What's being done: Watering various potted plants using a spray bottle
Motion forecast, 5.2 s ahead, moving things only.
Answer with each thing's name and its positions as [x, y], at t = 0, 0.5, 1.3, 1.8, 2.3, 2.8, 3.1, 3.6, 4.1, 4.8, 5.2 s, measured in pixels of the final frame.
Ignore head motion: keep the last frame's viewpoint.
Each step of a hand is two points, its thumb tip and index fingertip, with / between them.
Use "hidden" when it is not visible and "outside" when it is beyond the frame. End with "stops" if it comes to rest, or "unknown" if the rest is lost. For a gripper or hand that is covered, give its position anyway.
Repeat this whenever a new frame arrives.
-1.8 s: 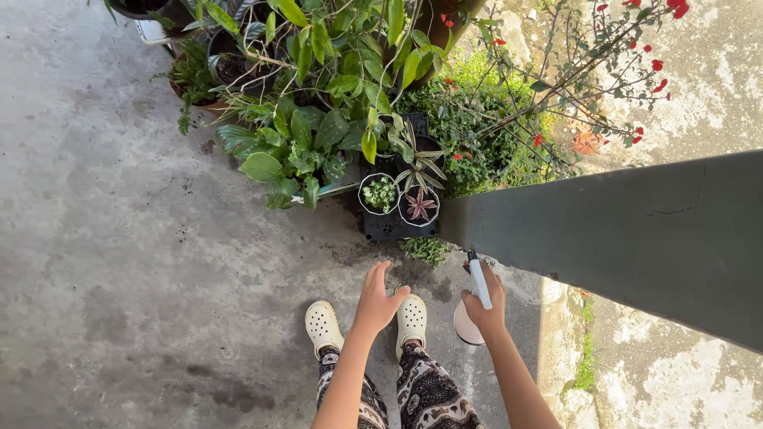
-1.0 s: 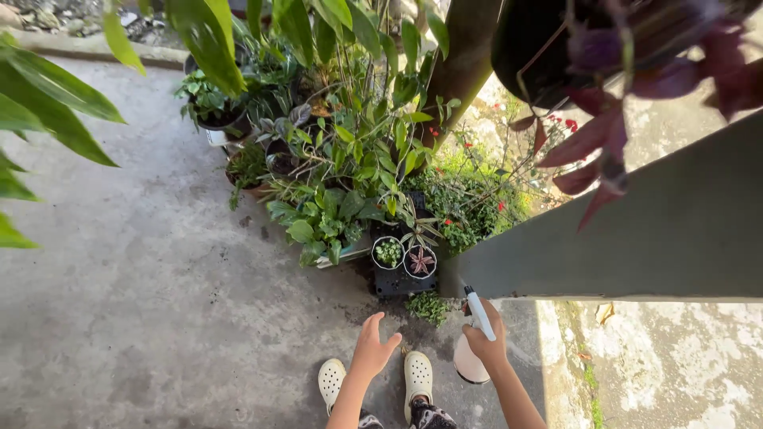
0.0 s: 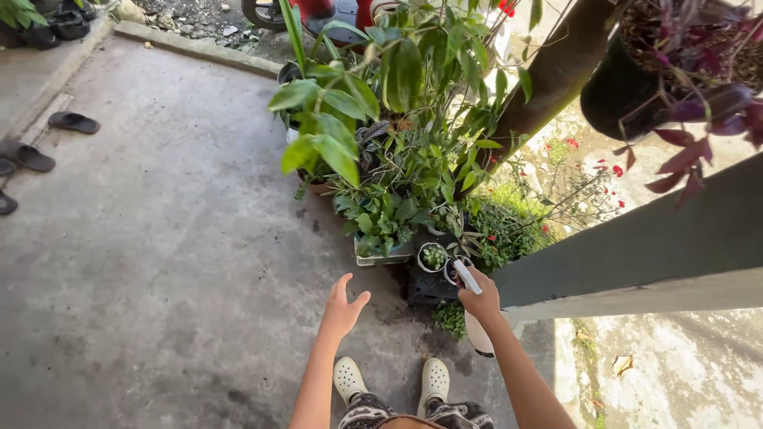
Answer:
white spray bottle: [477, 316] [432, 299] [451, 281] [442, 275] [427, 270] [416, 281] [373, 264] [343, 218] [344, 215] [334, 186] [337, 177]
left hand: [368, 292]/[349, 276] [317, 284]/[306, 267] [370, 250]/[361, 240] [389, 239]/[379, 231] [379, 235]/[369, 226] [337, 220]/[328, 203] [277, 197]/[278, 189] [260, 161]/[267, 154] [288, 117]/[293, 114] [288, 110]/[295, 108] [290, 112]/[298, 109]
right hand: [467, 290]/[456, 282] [424, 280]/[422, 264] [444, 261]/[441, 257] [436, 259]/[433, 249] [417, 254]/[419, 250] [411, 253]/[406, 244] [370, 242]/[374, 238] [347, 192]/[348, 190] [351, 197]/[354, 192] [345, 171]/[347, 166] [347, 165]/[348, 156]

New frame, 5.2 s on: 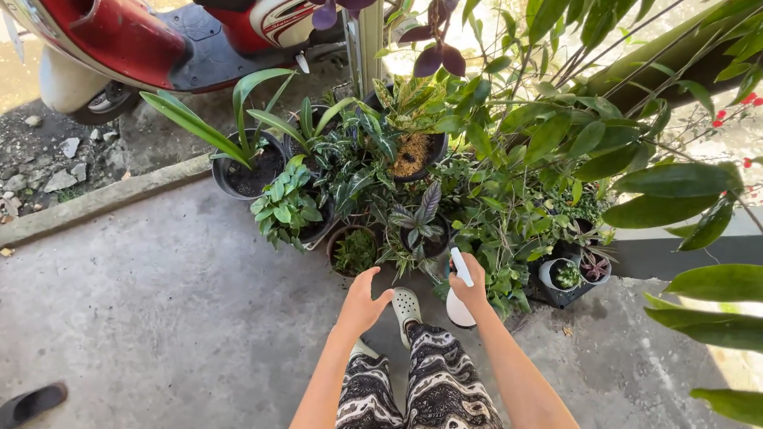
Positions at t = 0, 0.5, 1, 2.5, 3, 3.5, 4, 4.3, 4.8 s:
white spray bottle: [461, 296] [434, 309] [389, 303] [369, 333] [362, 331] [358, 325] [370, 313] [380, 301] [365, 309]
left hand: [391, 292]/[378, 270] [443, 309]/[437, 266] [401, 293]/[409, 264] [379, 327]/[388, 311] [376, 326]/[386, 306] [372, 315]/[381, 302] [388, 300]/[397, 284] [395, 292]/[403, 273] [384, 297]/[387, 286]
right hand: [455, 271]/[450, 262] [406, 323]/[439, 272] [443, 294]/[448, 265] [466, 275]/[458, 266] [461, 272]/[454, 263] [465, 260]/[466, 248] [473, 253]/[475, 240] [464, 250]/[467, 237] [472, 253]/[472, 242]

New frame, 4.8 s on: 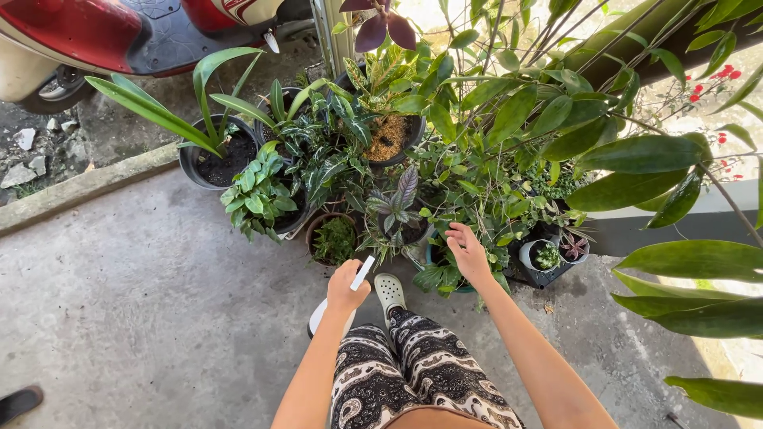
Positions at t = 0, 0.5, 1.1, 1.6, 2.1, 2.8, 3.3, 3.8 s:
white spray bottle: [341, 298] [334, 311] [353, 295] [368, 263] [389, 200] [400, 188] [413, 178] [392, 186]
left hand: [361, 285]/[364, 273] [352, 296]/[356, 285] [370, 278]/[376, 267] [387, 236]/[373, 216] [384, 206]/[365, 158] [353, 141]/[347, 120] [362, 135]/[353, 116] [342, 144]/[335, 123]
right hand: [448, 237]/[449, 225] [448, 240]/[448, 228] [457, 236]/[455, 225] [394, 274]/[404, 219] [375, 183]/[381, 148] [400, 144]/[403, 147] [403, 136]/[417, 142] [394, 145]/[389, 157]

